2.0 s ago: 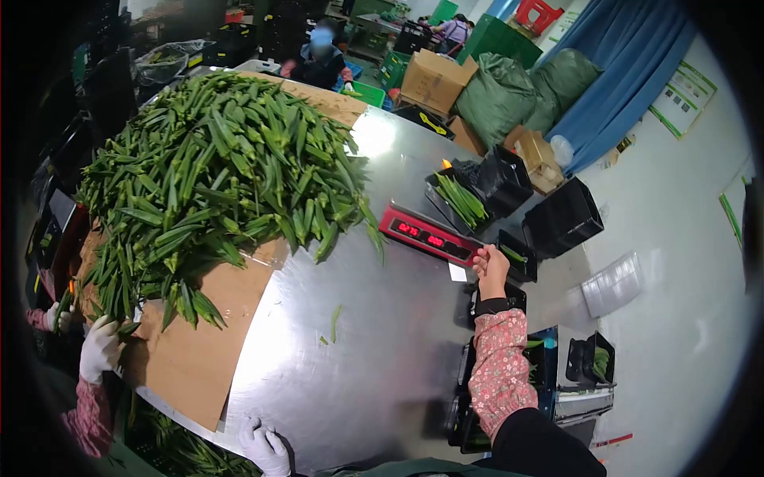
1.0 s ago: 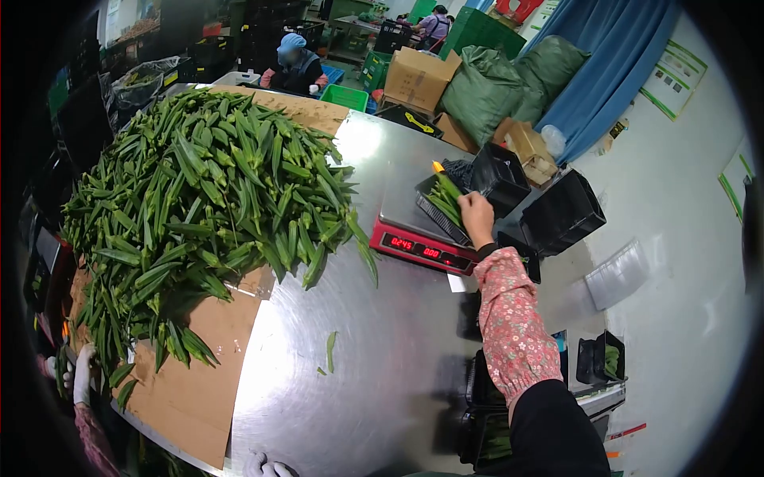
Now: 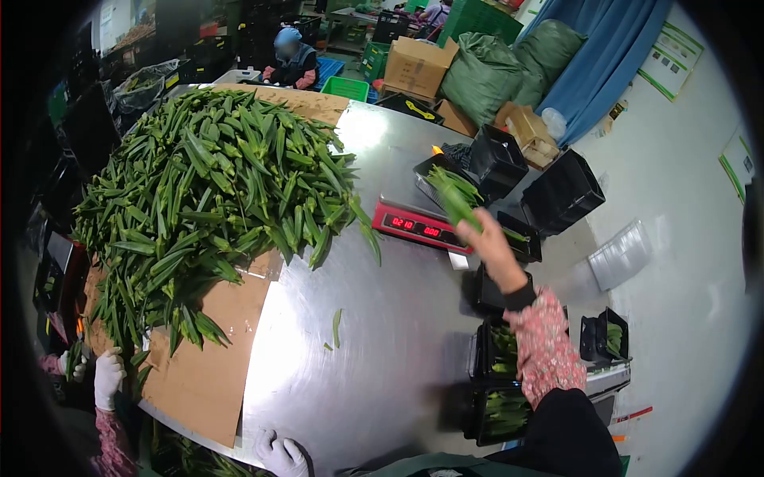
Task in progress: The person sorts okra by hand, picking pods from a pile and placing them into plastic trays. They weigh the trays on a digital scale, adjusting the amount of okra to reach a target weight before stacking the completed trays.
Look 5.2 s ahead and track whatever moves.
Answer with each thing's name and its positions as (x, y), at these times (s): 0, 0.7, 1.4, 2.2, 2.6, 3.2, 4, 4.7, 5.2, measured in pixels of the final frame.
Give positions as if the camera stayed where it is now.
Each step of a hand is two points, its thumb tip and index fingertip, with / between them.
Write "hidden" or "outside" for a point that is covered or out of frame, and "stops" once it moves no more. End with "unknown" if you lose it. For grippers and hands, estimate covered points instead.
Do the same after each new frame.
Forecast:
small bunch of okra pods: (457, 205) (293, 434) (294, 413) (291, 409) (337, 393) (354, 383) (348, 378) (338, 387) (336, 395)
okra pod: hidden hidden (449, 178) (459, 180) (340, 367) (355, 361) hidden hidden hidden
left hand: (289, 442)/(278, 434) (300, 427)/(300, 411) (303, 405)/(314, 396) (303, 401)/(313, 391) (339, 382)/(342, 367) (365, 374)/(360, 354) (356, 366)/(370, 359) (340, 376)/(346, 366) (337, 385)/(343, 374)
right hand: (460, 223)/(460, 219) (351, 430)/(347, 411) (451, 191)/(455, 191) (475, 178)/(472, 189) (371, 371)/(369, 361) (389, 381)/(385, 364) (475, 187)/(479, 192) (463, 201)/(488, 182) (474, 205)/(476, 206)

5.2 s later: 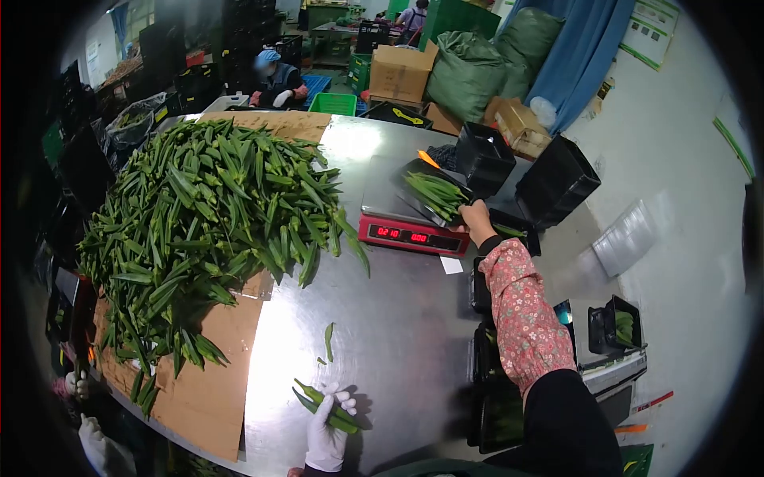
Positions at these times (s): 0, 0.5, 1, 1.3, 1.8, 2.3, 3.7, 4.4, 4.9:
black plastic tray of okra: (434, 194) (528, 315) (522, 419) stops
black plastic tray: (480, 286) (480, 286) (480, 286) (480, 286) (480, 286) (504, 288) (492, 289) (529, 250) (344, 406)
small bunch of okra pods: (327, 408) (328, 451) (370, 465) (372, 463) (350, 464) (331, 438) (325, 436) (320, 450) (300, 469)
left hand: (327, 398)/(333, 387) (327, 441)/(334, 428) (381, 457)/(388, 445) (383, 459)/(389, 443) (347, 455)/(355, 435) (346, 441)/(344, 432) (346, 434)/(341, 424) (342, 446)/(341, 439) (307, 464)/(316, 453)
right hand: (459, 206)/(462, 206) (564, 325)/(564, 315) (555, 418)/(556, 406) (581, 410)/(586, 400) outside/(359, 458) (512, 296)/(511, 292) (488, 310)/(488, 307) (533, 274)/(534, 270) (368, 455)/(357, 453)

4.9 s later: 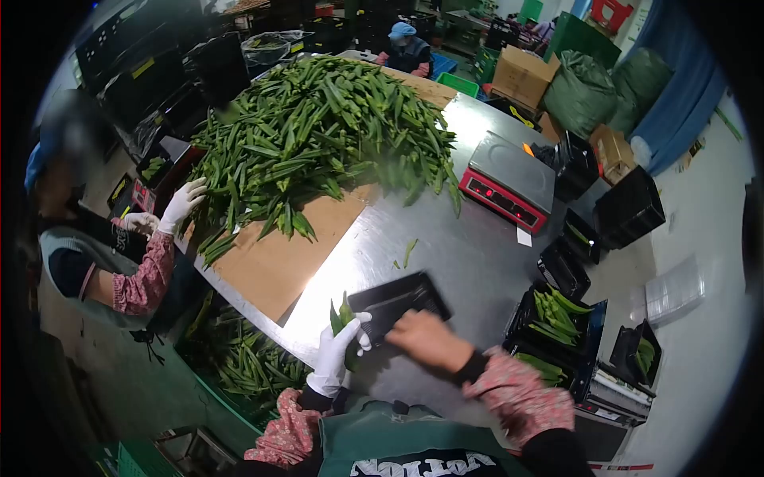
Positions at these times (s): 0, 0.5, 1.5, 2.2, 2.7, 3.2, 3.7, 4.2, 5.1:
black plastic tray: (398, 309) (370, 341) stops
small bunch of okra pods: (344, 328) (379, 335) (359, 341) (359, 341) (359, 341) (359, 341) (359, 341) (359, 341) hidden
okra pod: hidden hidden (414, 192) (350, 241) (341, 247) (340, 254) (327, 268) (357, 342) hidden
curved okra pod: (455, 198) (455, 198) (455, 198) (452, 191) (442, 167) (444, 169) stops
handful of okra pods: hidden hidden hidden hidden (423, 167) (425, 166) (425, 224) (377, 318) (361, 348)
left hand: (355, 321)/(367, 317) (381, 346)/(375, 323) (350, 248)/(356, 250) (358, 236)/(364, 235) (347, 241)/(356, 241) (346, 249)/(354, 247) (331, 259)/(341, 258) (353, 335)/(353, 327) (329, 350)/(320, 335)
right hand: (404, 344)/(396, 339) (364, 382)/(366, 371) (404, 192)/(418, 197) (451, 201)/(458, 196) (433, 172)/(448, 164) (422, 169)/(437, 158) (424, 209)/(418, 203) (374, 282)/(351, 302) (386, 332)/(387, 322)

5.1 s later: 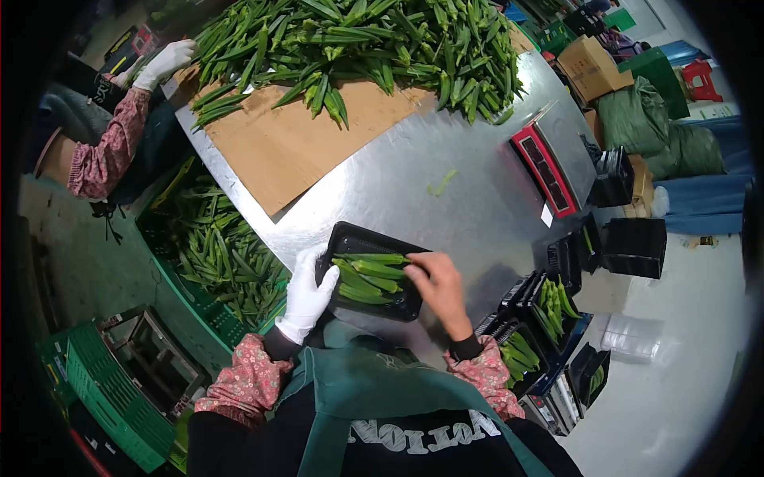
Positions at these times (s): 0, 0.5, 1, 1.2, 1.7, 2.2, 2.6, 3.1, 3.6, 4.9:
black plastic tray: (374, 272) (386, 267) (397, 275) stops
handful of okra pods: (371, 277) (391, 270) (391, 270) (391, 270) (391, 270) (391, 270) (391, 270) (391, 270) hidden hidden
handful of okra pods: hidden hidden hidden hidden (464, 92) (462, 130) (436, 113) (459, 164) (382, 268) (394, 274)
left hand: (332, 269)/(326, 248) (338, 244)/(338, 237) (355, 240)/(353, 238) (352, 216)/(354, 216) (355, 210)/(358, 208) (355, 207)/(358, 207) (356, 206)/(357, 205) (357, 206)/(356, 206) (345, 217)/(349, 214) (317, 253)/(324, 245)
right hand: (410, 269)/(413, 258) (429, 234)/(427, 224) (487, 194)/(482, 191) (487, 152)/(488, 150) (459, 83)/(471, 97) (474, 110)/(474, 109) (435, 89)/(445, 85) (472, 145)/(460, 135) (389, 285)/(384, 247) (425, 271)/(427, 263)

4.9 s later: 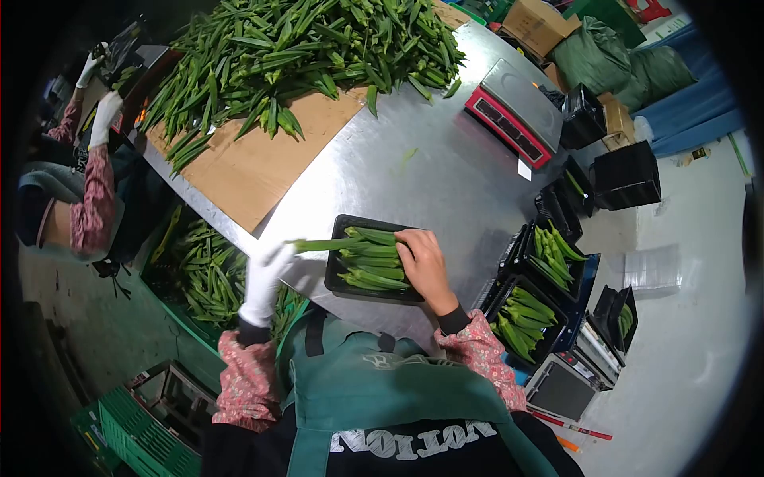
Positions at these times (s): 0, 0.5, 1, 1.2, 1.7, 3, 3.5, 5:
black plastic tray: (378, 259) (377, 259) (380, 258) (381, 257) (380, 258) (377, 258) (378, 258) (532, 89)
left hand: (290, 249)/(298, 242) (238, 257)/(235, 246) (352, 261)/(350, 248) (354, 260)/(352, 254) (354, 257)/(349, 257) (288, 246)/(288, 243) (294, 245)/(294, 242) (318, 245)/(313, 237)
right hand: (401, 245)/(401, 237) (399, 248)/(398, 237) (396, 262)/(405, 249) (398, 258)/(404, 249) (424, 249)/(426, 251) (428, 253)/(435, 247) (426, 266)/(433, 264) (582, 154)/(576, 156)

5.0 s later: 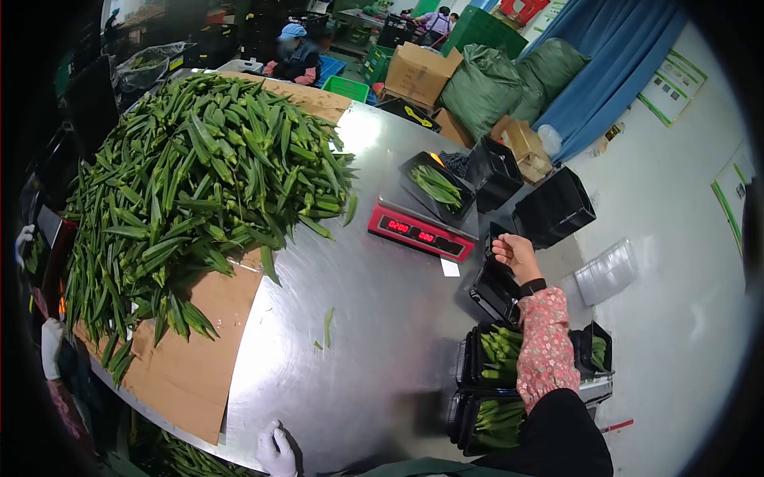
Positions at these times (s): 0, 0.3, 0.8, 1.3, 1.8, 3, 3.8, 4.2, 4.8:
black plastic tray: (437, 187) (437, 187) (437, 187) (435, 186) (441, 197) (535, 372) (561, 272) (536, 283) (487, 304)
empty black plastic tray: (495, 292) (495, 292) (495, 292) (495, 292) (495, 292) (495, 292) (495, 292) (462, 296) (388, 301)
left hand: (279, 431)/(271, 421) (281, 432)/(275, 422) (278, 430)/(272, 420) (276, 439)/(274, 429) (279, 429)/(275, 423) (280, 428)/(278, 423) (473, 279)/(458, 281) (428, 295)/(421, 291) (352, 325)/(350, 321)
right hand: (507, 234)/(501, 237) (511, 243)/(503, 247) (459, 187)/(454, 191) (470, 183)/(470, 185) (472, 214)/(483, 208) (569, 382)/(574, 359) (584, 292)/(591, 274) (562, 294)/(564, 272) (521, 270)/(521, 262)

